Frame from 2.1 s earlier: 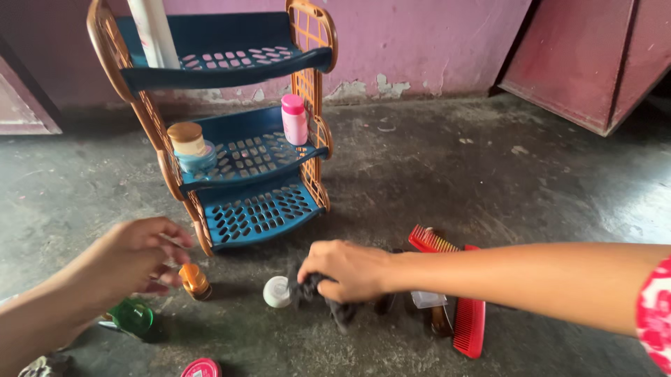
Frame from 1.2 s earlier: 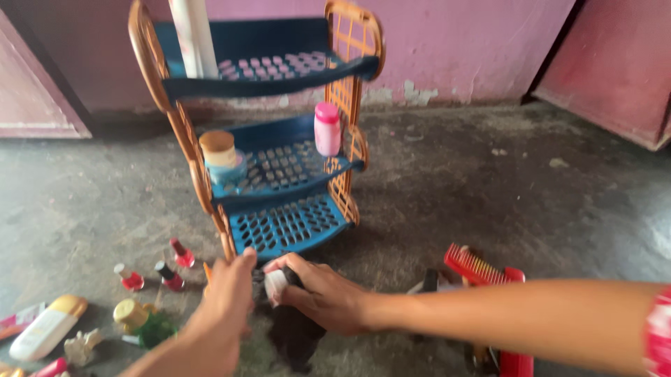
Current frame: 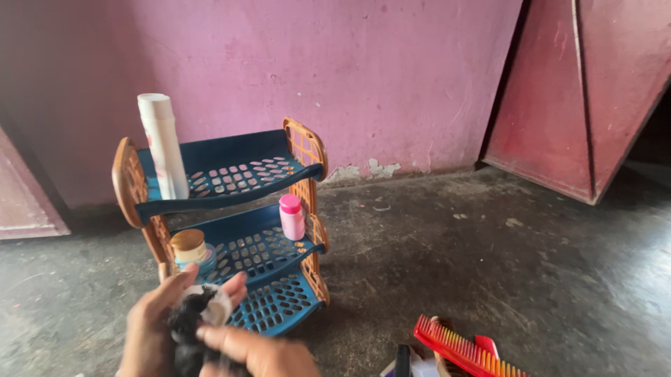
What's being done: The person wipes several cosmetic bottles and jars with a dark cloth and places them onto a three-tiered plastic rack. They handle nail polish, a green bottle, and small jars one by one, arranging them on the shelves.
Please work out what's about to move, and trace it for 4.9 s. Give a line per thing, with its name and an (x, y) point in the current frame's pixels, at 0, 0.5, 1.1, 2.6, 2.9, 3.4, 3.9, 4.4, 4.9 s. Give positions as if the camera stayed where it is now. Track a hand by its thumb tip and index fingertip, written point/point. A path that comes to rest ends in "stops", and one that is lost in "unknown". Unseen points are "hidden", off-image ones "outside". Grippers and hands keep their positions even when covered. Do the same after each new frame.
dark cloth: (194, 333) (210, 311) hidden hidden hidden outside stops
small white cream jar: (213, 304) (208, 305) (203, 306) (215, 246) (199, 251) (188, 257) stops
cream jar with gold lid: (190, 246) (190, 246) (190, 246) hidden hidden outside outside outside outside
left hand: (182, 266)/(208, 259) (157, 238)/(183, 240) (182, 254)/(189, 254) (203, 282)/(195, 256) (172, 321)/(158, 322) outside outside outside outside
right hand: (211, 372)/(206, 334) (230, 290)/(221, 278) (243, 303)/(234, 322) (210, 263)/(219, 234) (195, 274)/(206, 238) (214, 310)/(215, 288) outside outside outside

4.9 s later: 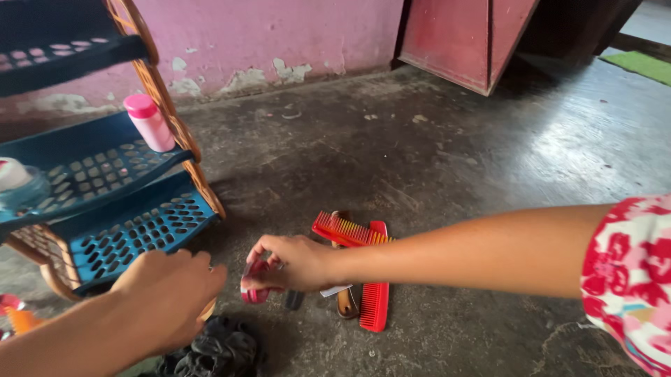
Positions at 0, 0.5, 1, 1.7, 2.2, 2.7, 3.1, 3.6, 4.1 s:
dark cloth: (215, 353) (215, 353) (215, 353) (210, 364) (240, 264) (220, 218) (164, 192) (103, 176) (84, 173)
cream jar with gold lid: (208, 309) (207, 304) (181, 296) stops
small jar with pink-red lid: (255, 285) (248, 306) (243, 284) (218, 290) (201, 282) (220, 250) (188, 235) (141, 215) (84, 189)
left hand: (196, 324)/(204, 289) (194, 313)/(207, 290) (249, 314)/(240, 278) (210, 254)/(228, 286) (175, 250)/(203, 273) (190, 224)/(221, 238) (141, 206)/(178, 202) (133, 195)/(160, 187) (47, 147)/(96, 139)
right hand: (246, 285)/(254, 265) (243, 310)/(261, 292) (233, 292)/(246, 275) outside/(206, 374) (244, 288)/(247, 272) (224, 200)/(214, 212) (181, 231)/(191, 193) (145, 215)/(136, 164) (146, 239)/(125, 196)

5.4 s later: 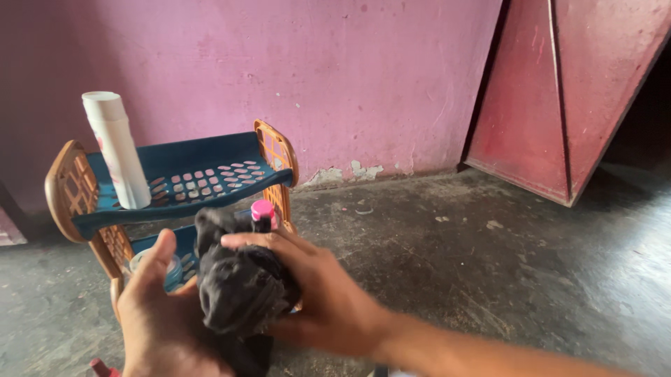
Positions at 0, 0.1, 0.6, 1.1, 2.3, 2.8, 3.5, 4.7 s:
dark cloth: (239, 281) (247, 298) (276, 309) (254, 346) hidden hidden hidden outside
small jar with pink-red lid: hidden hidden hidden hidden (231, 343) (212, 293) (210, 259) (199, 255)
left hand: (170, 243)/(241, 244) (181, 248)/(250, 250) (251, 272)/(298, 282) (229, 276)/(277, 299) (236, 329)/(235, 323) (195, 271)/(212, 283) (183, 302)/(175, 284) (197, 326)/(199, 291)
right hand: (255, 324)/(233, 244) (266, 333)/(231, 268) (278, 281)/(271, 273) (279, 361)/(264, 331) outside/(308, 357) (207, 331)/(218, 276) (204, 275)/(216, 238) (238, 314)/(236, 293)

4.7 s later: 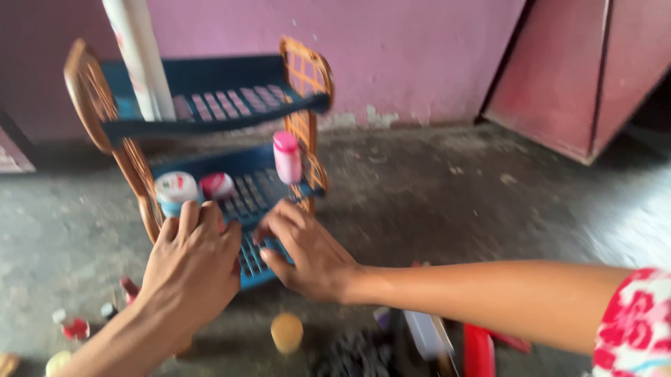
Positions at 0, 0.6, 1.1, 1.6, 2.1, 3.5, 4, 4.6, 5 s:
dark cloth: (354, 356) outside (349, 352) (325, 311) (318, 295) (331, 290) (329, 268) (302, 257) (282, 237)
cream jar with gold lid: (286, 332) (286, 332) (292, 365) hidden hidden (290, 277) (268, 250) (247, 226) (225, 186)
left hand: (228, 269)/(229, 236) outside/(298, 321) (280, 371)/(283, 330) (326, 347)/(328, 297) (295, 295)/(285, 256) (266, 271)/(290, 266) (300, 285)/(294, 234) (239, 253)/(231, 211) (233, 193)/(210, 179)
right hand: (269, 259)/(266, 239) outside (345, 350)/(330, 316) (319, 299)/(326, 299) (316, 277)/(292, 286) (348, 296)/(308, 266) (336, 278)/(315, 217) (317, 230)/(302, 247) (292, 206)/(273, 224)

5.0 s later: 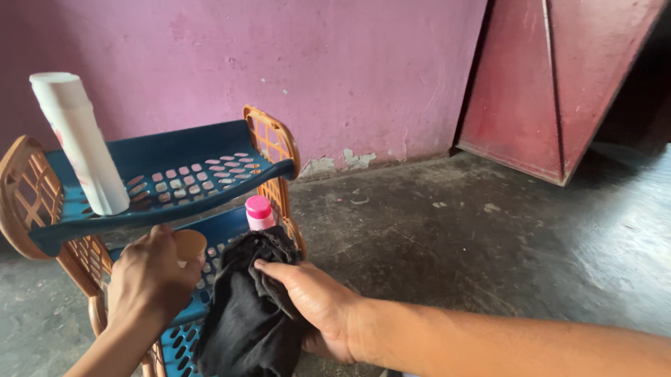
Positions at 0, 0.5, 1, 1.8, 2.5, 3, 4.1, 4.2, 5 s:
dark cloth: (250, 309) (264, 292) (258, 298) outside outside outside (205, 343) (199, 339) outside
amber bottle with orange comb cap: outside outside outside outside outside hidden outside outside (150, 348)
left hand: (200, 254)/(174, 240) (178, 245)/(165, 230) (194, 255)/(155, 224) outside outside outside (204, 353)/(231, 325) (198, 329)/(212, 296) (166, 327)/(212, 305)
right hand: (261, 266)/(243, 288) (268, 252)/(251, 265) (264, 260)/(248, 276) (224, 331)/(212, 354) (227, 352)/(220, 372) outside (237, 365)/(229, 346) (231, 350)/(220, 334) outside/(202, 361)

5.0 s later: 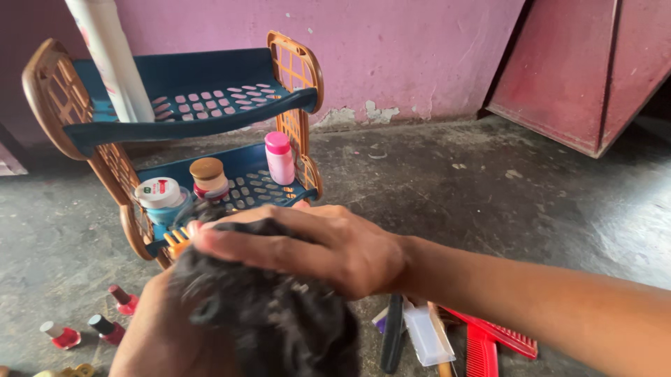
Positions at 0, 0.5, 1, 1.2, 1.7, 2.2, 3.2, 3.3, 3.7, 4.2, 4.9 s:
dark cloth: (267, 309) (259, 276) (339, 107) (341, 80) (354, 82) (352, 106) (265, 224) (240, 252) (208, 287) outside (121, 316)
amber bottle with orange comb cap: (180, 245) (214, 205) (247, 165) (208, 74) (207, 53) (205, 58) (202, 69) stops
green bottle with gold cap: outside outside outside outside outside outside outside outside outside (122, 321) (177, 366)
left hand: (194, 229)/(235, 217) (229, 237)/(242, 225) (266, 190)/(242, 143) (217, 93)/(217, 67) (211, 64)/(190, 50) (217, 71)/(168, 21) (112, 293)/(91, 280) (79, 341)/(76, 318) (109, 370)/(84, 350) (157, 323)/(150, 292) (132, 314)/(191, 280)
right hand: (274, 271)/(230, 233) (256, 272)/(217, 205) (326, 90)/(301, 118) (328, 51)/(307, 75) (350, 52)/(324, 72) (348, 80)/(326, 99) (240, 214)/(234, 238) (205, 248)/(203, 268) (171, 303)/(174, 314) outside/(135, 315) (155, 329)/(111, 244)

